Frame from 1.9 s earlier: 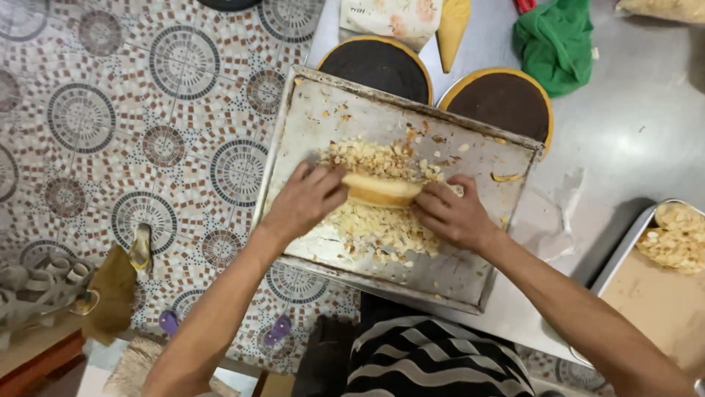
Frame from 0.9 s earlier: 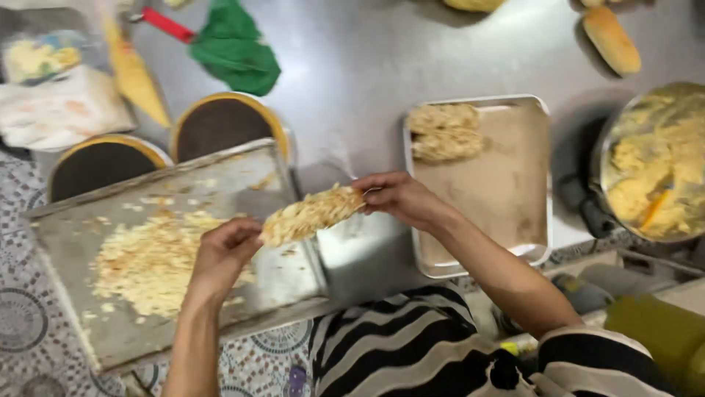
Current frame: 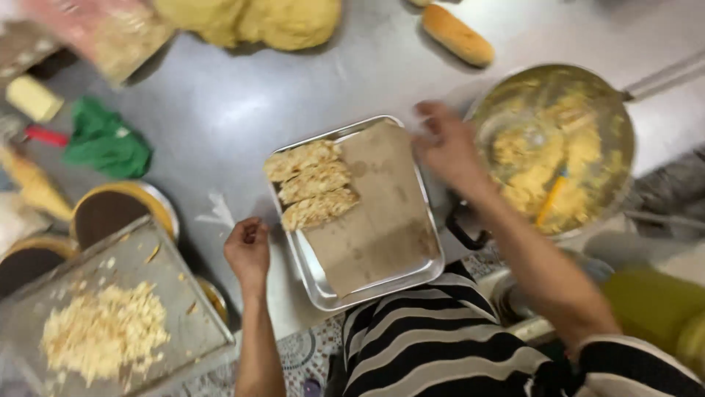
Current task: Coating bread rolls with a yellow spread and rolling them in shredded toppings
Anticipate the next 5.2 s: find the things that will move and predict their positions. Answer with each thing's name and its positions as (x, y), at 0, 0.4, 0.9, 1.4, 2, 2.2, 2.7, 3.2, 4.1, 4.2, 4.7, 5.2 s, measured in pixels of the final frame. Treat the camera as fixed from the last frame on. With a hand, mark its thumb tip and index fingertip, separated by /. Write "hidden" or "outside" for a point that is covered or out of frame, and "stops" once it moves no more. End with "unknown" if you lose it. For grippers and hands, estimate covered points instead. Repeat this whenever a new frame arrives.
oblong bread roll: (457, 35) (457, 35) (457, 35) (413, 158) (476, 226) (435, 252) (442, 195) (451, 191) (507, 192) (505, 191) (501, 190) (497, 195)
orange-handled spatula: (552, 197) (552, 197) (552, 197) (552, 197) (552, 197) (537, 220) (565, 195) (597, 168) (672, 242) (679, 245) (643, 192) (628, 163)
brown parchment paper: (369, 215) (365, 195) (364, 207) (365, 218) stops
left hand: (272, 230)/(270, 222) (363, 270)/(349, 246) (359, 279)/(351, 261) (374, 176)/(393, 164) (459, 266)/(456, 249) (442, 306)/(435, 291) (453, 245)/(445, 241) (450, 237)/(445, 232) (521, 223)/(511, 218) (521, 225)/(511, 220) (515, 227)/(503, 222) (507, 231)/(493, 225)
right hand: (409, 152)/(408, 123) (385, 254)/(373, 238) (424, 110)/(427, 70) (449, 173)/(436, 132) (585, 214)/(578, 192) (548, 212)/(544, 208) (568, 183)/(567, 175) (590, 175)/(593, 166) (670, 230)/(668, 227) (673, 233)/(667, 231) (665, 169)/(650, 172) (648, 141)/(639, 144)

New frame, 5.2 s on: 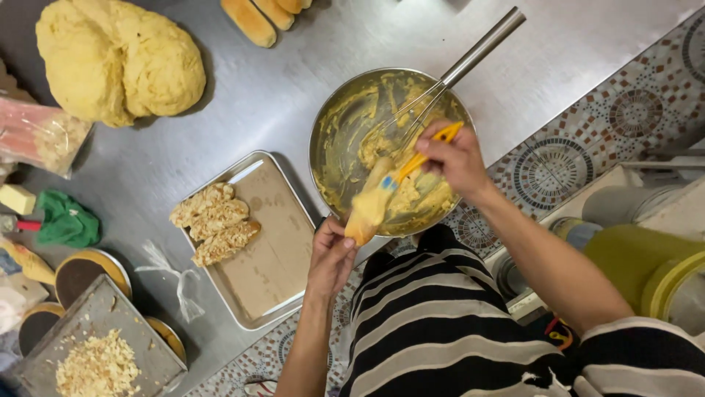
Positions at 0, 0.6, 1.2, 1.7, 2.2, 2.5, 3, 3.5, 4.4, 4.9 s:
oblong bread roll: (369, 202) (371, 209) (368, 210) (363, 212) (286, 288) (164, 373) (75, 377) (74, 367) (179, 299) (249, 256)
orange-handled spatula: (419, 159) (466, 144) (474, 163) (448, 192) (400, 207) stops
left hand: (351, 238)/(346, 235) (344, 241)/(343, 237) (337, 242)/(336, 235) (333, 247)/(334, 233) (248, 313)/(250, 300) (126, 396)/(134, 383) (75, 390)/(77, 388) (66, 384)/(60, 379) (157, 320)/(155, 310) (219, 277)/(216, 271)
right hand: (428, 135)/(430, 137) (464, 135)/(464, 138) (477, 153)/(475, 158) (455, 187)/(454, 190) (352, 252)/(341, 239) (207, 329)/(201, 325) (97, 353)/(100, 355) (99, 334)/(93, 333) (219, 283)/(218, 269) (290, 238)/(287, 231)

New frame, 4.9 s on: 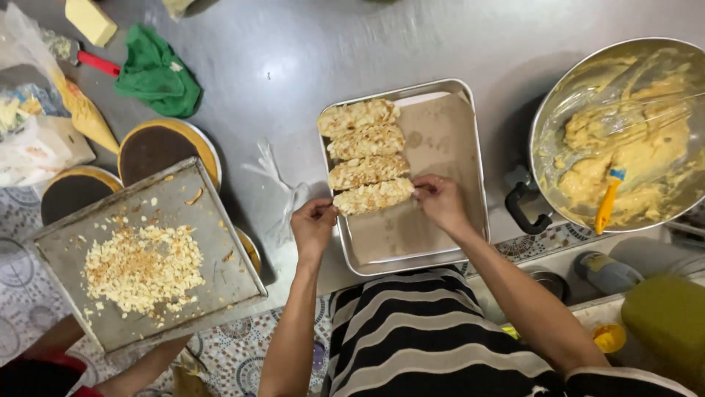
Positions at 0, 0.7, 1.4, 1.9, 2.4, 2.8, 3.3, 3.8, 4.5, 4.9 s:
oblong bread roll: hidden hidden hidden hidden (439, 280) (474, 261) (540, 201) (567, 205) (564, 199) (548, 195)
orange-handled spatula: (608, 201) (608, 201) (608, 201) (608, 201) (608, 201) (608, 201) (701, 163) outside outside outside
left hand: (334, 210)/(331, 202) (360, 220)/(355, 213) outside (437, 207)/(443, 192) (433, 301)/(433, 283) (459, 314)/(447, 290) (516, 246)/(505, 231) (548, 241)/(532, 228) (543, 231)/(532, 220) (525, 227)/(513, 219)
right hand: (414, 191)/(413, 183) outside unknown

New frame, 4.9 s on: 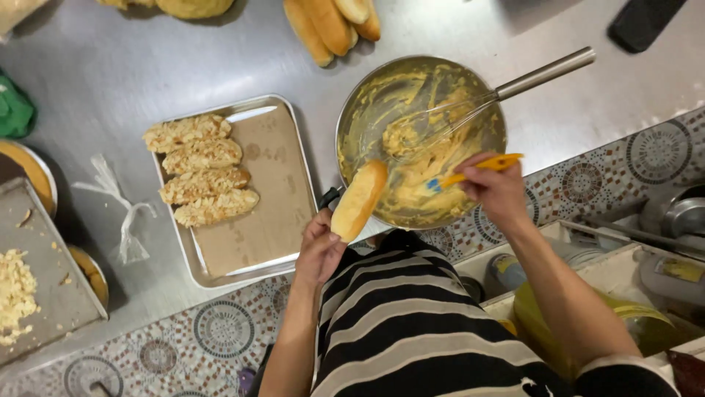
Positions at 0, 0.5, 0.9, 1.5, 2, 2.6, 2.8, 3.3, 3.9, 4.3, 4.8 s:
oblong bread roll: (359, 201) (390, 186) (385, 189) (383, 209) (379, 196) (380, 184) (382, 198) (379, 197) (358, 226) (182, 310) outside
orange-handled spatula: (471, 173) (462, 211) (436, 246) (489, 150) (473, 179) (456, 217) (461, 177) (493, 149) (425, 186) stops
left hand: (337, 232)/(332, 225) (368, 214)/(363, 210) (365, 216)/(359, 214) (362, 237)/(350, 227) (352, 228)/(344, 220) (355, 212)/(348, 208) (352, 226)/(343, 220) (346, 226)/(343, 213) (306, 242)/(313, 222) (92, 342)/(96, 332) outside
right hand: (457, 173)/(453, 168) (459, 209)/(453, 205) (420, 225)/(417, 223) (478, 149)/(475, 146) (473, 175)/(466, 170) (461, 193)/(456, 193) (467, 171)/(461, 171) (503, 149)/(498, 147) (460, 217)/(463, 189) (254, 277)/(250, 268) outside

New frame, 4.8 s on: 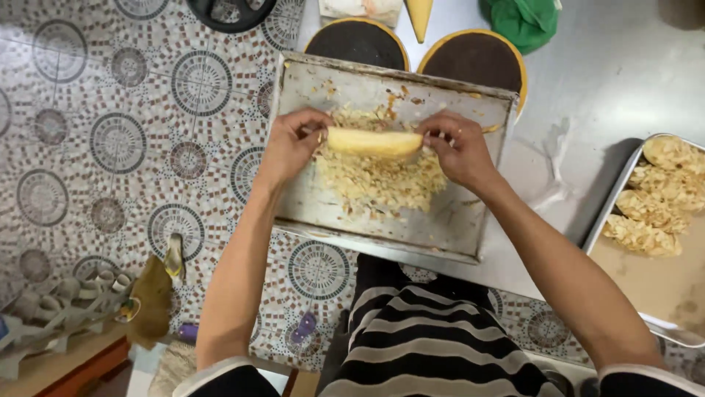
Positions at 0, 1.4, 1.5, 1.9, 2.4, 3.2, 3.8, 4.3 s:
oblong bread roll: (374, 141) (468, 182) (522, 210) (598, 260) (626, 261) stops
left hand: (336, 139)/(340, 128) (419, 179)/(425, 169) (473, 199)/(479, 190) (566, 247)/(563, 241) (600, 255)/(594, 246) outside outside outside
right hand: (420, 145)/(418, 138) (527, 211)/(528, 186) (575, 240)/(581, 215) (623, 282)/(631, 264) outside outside outside outside

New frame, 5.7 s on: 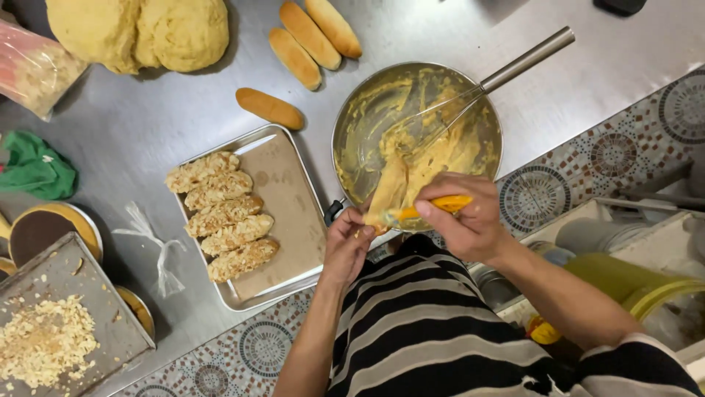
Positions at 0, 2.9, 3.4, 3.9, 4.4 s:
oblong bread roll: (387, 193) (6, 360) outside outside (267, 295)
orange-handled spatula: (427, 208) hidden hidden (295, 227) (436, 230)
left hand: (369, 227)/(363, 223) (37, 346)/(10, 347) outside outside (232, 306)/(227, 304)

